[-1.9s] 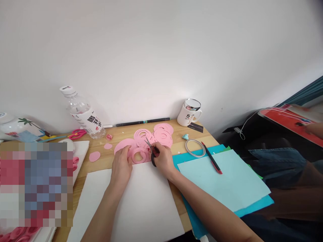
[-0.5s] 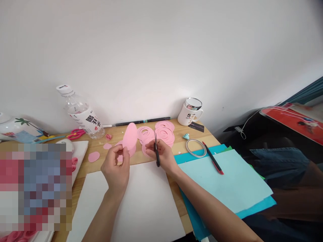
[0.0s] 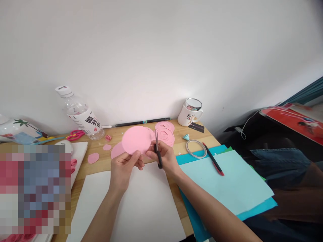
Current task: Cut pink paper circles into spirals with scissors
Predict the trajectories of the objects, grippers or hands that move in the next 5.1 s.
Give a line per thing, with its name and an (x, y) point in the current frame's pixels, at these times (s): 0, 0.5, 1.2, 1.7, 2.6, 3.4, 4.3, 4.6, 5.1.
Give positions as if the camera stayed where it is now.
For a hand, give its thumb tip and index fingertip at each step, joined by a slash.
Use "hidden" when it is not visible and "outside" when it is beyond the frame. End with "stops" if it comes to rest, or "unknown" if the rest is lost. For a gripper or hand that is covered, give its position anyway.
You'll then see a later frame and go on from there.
black-handled scissors: (158, 152) (149, 166) stops
pink paper circle: (137, 140) (132, 140) (132, 144) stops
left hand: (140, 152)/(140, 157) (138, 153)/(135, 162) (141, 155)/(139, 163) (141, 154)/(136, 165) (141, 156)/(136, 167) (141, 154)/(138, 165) (142, 156)/(137, 166) (141, 156)/(135, 167) (141, 154)/(134, 166)
right hand: (147, 155)/(150, 147) (137, 179)/(139, 164) (139, 176)/(142, 165) (142, 176)/(146, 167) (139, 177)/(144, 163) stops

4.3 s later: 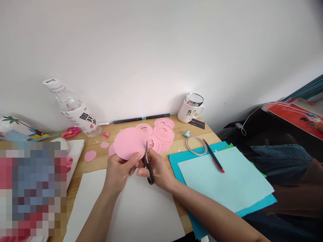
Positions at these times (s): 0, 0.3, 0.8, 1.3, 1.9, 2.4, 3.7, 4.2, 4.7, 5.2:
left hand: (140, 154)/(134, 165) (139, 155)/(133, 166) (138, 153)/(131, 165) (140, 154)/(137, 166) (140, 154)/(136, 164) (138, 153)/(135, 163) (138, 152)/(133, 163) (135, 150)/(134, 159) (139, 154)/(134, 166) (138, 154)/(134, 165)
right hand: (137, 177)/(141, 161) (137, 176)/(141, 163) (137, 175)/(142, 162) (137, 174)/(146, 160) (140, 171)/(143, 160) (139, 173)/(144, 161) (139, 171)/(144, 157) (138, 170)/(144, 160) (137, 176)/(145, 160) (136, 176)/(143, 160)

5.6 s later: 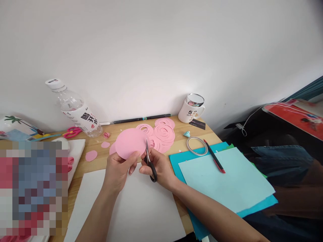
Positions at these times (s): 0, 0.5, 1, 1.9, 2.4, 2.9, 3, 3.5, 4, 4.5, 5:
right hand: (140, 174)/(144, 160) (138, 173)/(144, 161) (135, 177)/(141, 162) (137, 175)/(145, 158) (137, 176)/(144, 159) (136, 178)/(143, 162) (134, 180)/(141, 163) (136, 180)/(142, 157) (137, 179)/(141, 159) (137, 178)/(143, 161) (135, 182)/(140, 163)

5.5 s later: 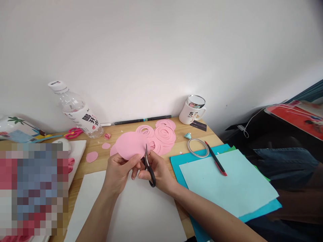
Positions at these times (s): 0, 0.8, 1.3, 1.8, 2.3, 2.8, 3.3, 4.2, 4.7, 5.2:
left hand: (140, 156)/(138, 166) (140, 155)/(138, 166) (139, 155)/(136, 164) (136, 152)/(135, 162) (141, 156)/(137, 168) (140, 155)/(136, 166) (139, 155)/(135, 165) (139, 156)/(134, 165) (140, 156)/(134, 166) (138, 154)/(131, 165)

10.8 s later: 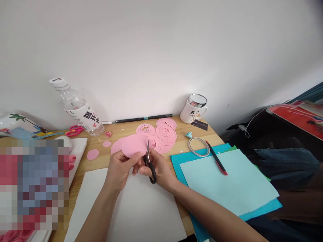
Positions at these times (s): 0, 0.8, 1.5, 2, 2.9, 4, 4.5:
left hand: (143, 153)/(139, 163) (140, 153)/(137, 161) (135, 149)/(135, 154) (141, 152)/(136, 164) (136, 150)/(133, 159) (140, 153)/(138, 160) (138, 152)/(134, 162)

